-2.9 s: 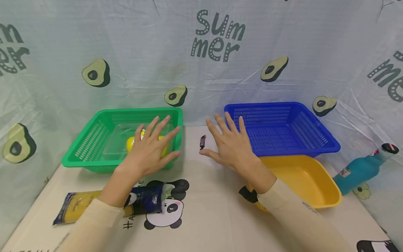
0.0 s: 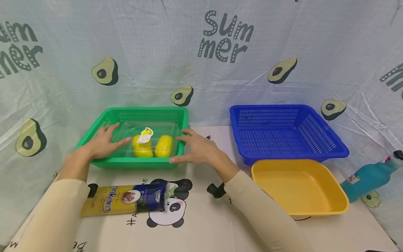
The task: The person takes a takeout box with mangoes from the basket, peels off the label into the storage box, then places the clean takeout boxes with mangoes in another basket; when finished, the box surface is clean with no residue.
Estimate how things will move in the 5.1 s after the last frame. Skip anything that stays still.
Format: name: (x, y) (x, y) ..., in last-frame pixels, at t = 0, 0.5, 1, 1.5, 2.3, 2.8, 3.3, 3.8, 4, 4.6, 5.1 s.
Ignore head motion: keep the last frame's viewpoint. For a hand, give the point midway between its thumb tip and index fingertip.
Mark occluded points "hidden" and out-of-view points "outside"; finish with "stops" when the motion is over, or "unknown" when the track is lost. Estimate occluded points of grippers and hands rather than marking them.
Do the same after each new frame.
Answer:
clear plastic takeout box with mangoes: (146, 139) (147, 139) (147, 137) (144, 137) (131, 121) (134, 127) (145, 134) (165, 146) (170, 149) (197, 164) (207, 173)
white and yellow label sticker: (145, 136) (147, 135) (148, 133) (147, 132) (132, 114) (135, 117) (147, 125) (165, 136) (171, 140) (196, 155) (206, 164)
left hand: (122, 130) (123, 130) (125, 127) (122, 124) (97, 109) (99, 112) (110, 117) (128, 131) (135, 136) (158, 172) (172, 183)
right hand: (170, 149) (170, 149) (171, 149) (171, 148) (177, 147) (188, 138) (197, 145) (208, 155) (213, 159) (235, 165) (243, 171)

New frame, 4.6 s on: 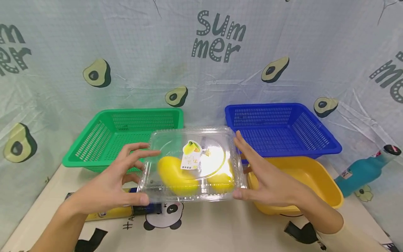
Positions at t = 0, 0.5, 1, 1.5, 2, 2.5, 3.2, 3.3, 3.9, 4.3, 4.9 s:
clear plastic takeout box with mangoes: (192, 165) (203, 174) (208, 189) (208, 198) stops
white and yellow label sticker: (191, 155) (201, 165) (207, 179) (207, 189) stops
left hand: (153, 174) (168, 185) (174, 196) (174, 205) (176, 208) stops
right hand: (231, 165) (239, 171) (244, 183) (242, 193) (240, 198) (239, 195) (234, 189) (232, 188) (213, 192) (208, 199) (206, 203)

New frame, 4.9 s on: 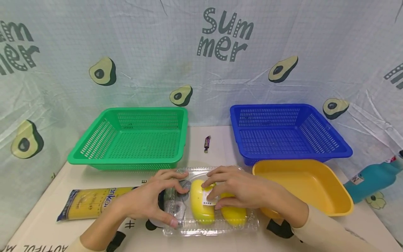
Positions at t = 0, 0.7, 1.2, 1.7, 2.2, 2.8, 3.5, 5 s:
white and yellow label sticker: (209, 195) (208, 197) (208, 196) (207, 192) (208, 185) (221, 178) (242, 175) (283, 174)
right hand: (209, 205) (210, 202) (207, 198) (206, 193) (207, 185) (225, 177) (250, 175) (289, 179)

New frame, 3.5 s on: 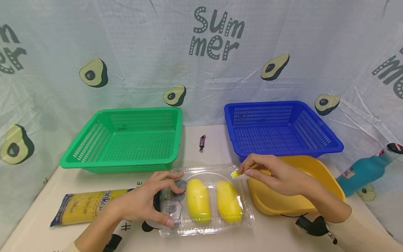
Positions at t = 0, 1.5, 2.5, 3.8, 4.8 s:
white and yellow label sticker: (236, 174) (277, 170) (282, 185) stops
right hand: (244, 173) (283, 175) (285, 187) (252, 183) (236, 189)

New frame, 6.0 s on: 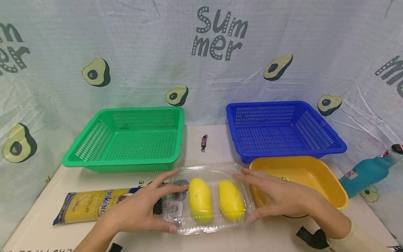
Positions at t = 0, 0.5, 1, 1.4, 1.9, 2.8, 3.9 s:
clear plastic takeout box with mangoes: (209, 198) (213, 200) (226, 185) (236, 156) (254, 133) (274, 118) (276, 133)
left hand: (180, 207) (180, 211) (188, 201) (203, 177) (221, 143) (247, 125) (253, 141)
right hand: (238, 195) (246, 197) (260, 188) (273, 166) (291, 142) (304, 119) (296, 131)

